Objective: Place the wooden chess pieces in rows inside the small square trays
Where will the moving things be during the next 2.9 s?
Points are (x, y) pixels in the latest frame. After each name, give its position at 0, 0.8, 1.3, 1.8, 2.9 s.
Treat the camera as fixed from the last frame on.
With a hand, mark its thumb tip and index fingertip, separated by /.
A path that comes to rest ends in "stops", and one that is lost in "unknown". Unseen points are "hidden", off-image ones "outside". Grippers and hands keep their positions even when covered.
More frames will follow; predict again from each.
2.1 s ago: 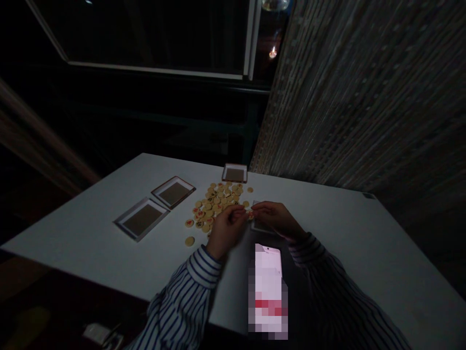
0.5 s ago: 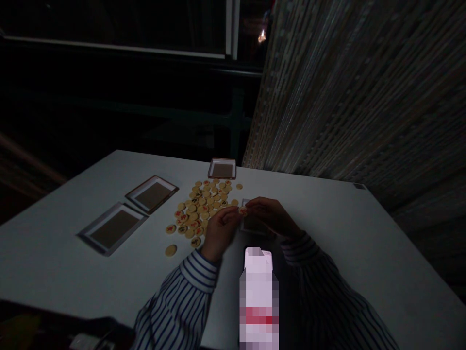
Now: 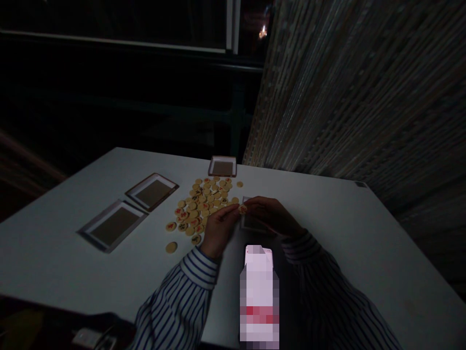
round wooden chess piece: (242, 209) (244, 210) (244, 211) (244, 213) (266, 216)
right hand: (248, 212)/(243, 207) (246, 213)/(244, 211) (248, 213)/(242, 212) (245, 216)/(245, 217) (265, 215)/(265, 214)

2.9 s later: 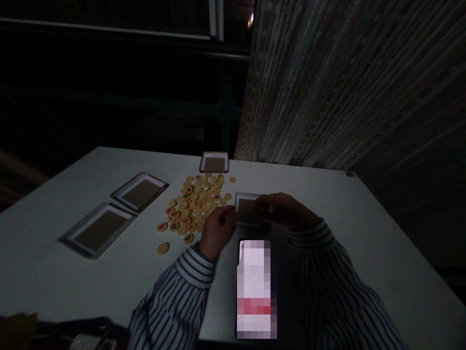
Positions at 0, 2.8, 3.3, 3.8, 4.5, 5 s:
right hand: (257, 210)/(258, 208) (257, 221)/(251, 217) (257, 221)/(249, 216) (258, 220)/(253, 217) (269, 216)/(266, 218) (270, 216)/(267, 219)

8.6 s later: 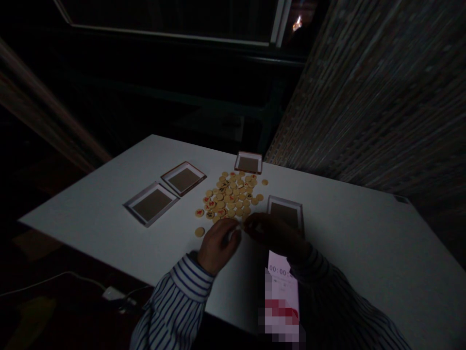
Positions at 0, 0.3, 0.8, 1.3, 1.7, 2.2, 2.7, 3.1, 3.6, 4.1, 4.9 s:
round wooden chess piece: (243, 226) (242, 226) (244, 226) (243, 226) (245, 226) (242, 226) (261, 217) (279, 207) stops
left hand: (236, 233)/(241, 223) (240, 235)/(241, 223) (241, 235)/(241, 224) (240, 234)/(239, 224) (240, 231)/(240, 224) (240, 226)/(238, 222) (259, 216)/(256, 211) (278, 206)/(274, 202) (279, 204)/(275, 200) (279, 205)/(276, 203) (277, 205)/(275, 207)
right hand: (248, 230)/(245, 228) (247, 228)/(243, 228) (247, 227)/(243, 228) (248, 227)/(244, 228) (249, 228)/(244, 228) (261, 221)/(257, 219) (292, 210)/(287, 207) (297, 209)/(291, 205) (299, 207)/(294, 204) (288, 208)/(281, 207) (285, 210)/(277, 208)

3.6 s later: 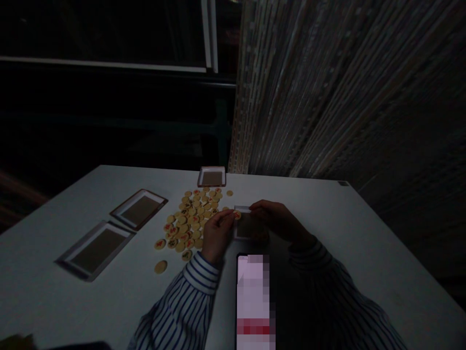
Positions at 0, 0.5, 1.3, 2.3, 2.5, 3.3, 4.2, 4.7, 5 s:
right hand: (253, 213)/(250, 212) (244, 218)/(240, 218) (241, 220)/(236, 219) (242, 218)/(237, 216) (242, 217)/(236, 215) (240, 220)/(237, 219) (238, 220)/(233, 218) unknown

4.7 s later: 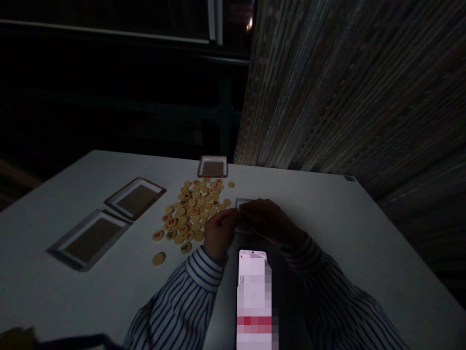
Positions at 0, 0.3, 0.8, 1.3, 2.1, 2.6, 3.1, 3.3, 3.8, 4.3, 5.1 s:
left hand: (238, 213)/(239, 210) (238, 214)/(240, 212) (235, 215)/(236, 213) (234, 222)/(238, 216) stops

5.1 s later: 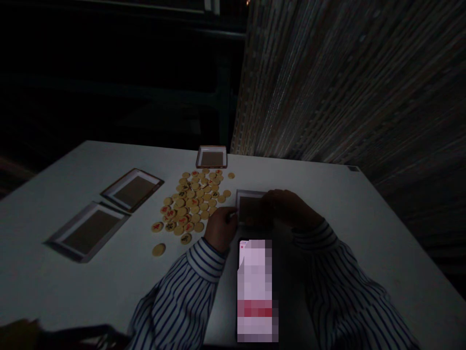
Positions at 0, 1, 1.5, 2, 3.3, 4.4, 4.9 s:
round wooden chess piece: (159, 249) (159, 249) (159, 249) (159, 249) (161, 249) (154, 233) (154, 235)
left hand: (234, 215)/(237, 209) (235, 215)/(237, 210) (235, 212)/(238, 207) (229, 209)/(230, 204) (161, 256)/(164, 242) (145, 238)/(154, 228) (142, 238)/(151, 227)
right hand: (266, 206)/(263, 206) (272, 207)/(270, 207) (269, 204)/(266, 204) (265, 195)/(261, 194) (209, 228)/(208, 226) (193, 236)/(195, 235) (193, 238)/(195, 236)

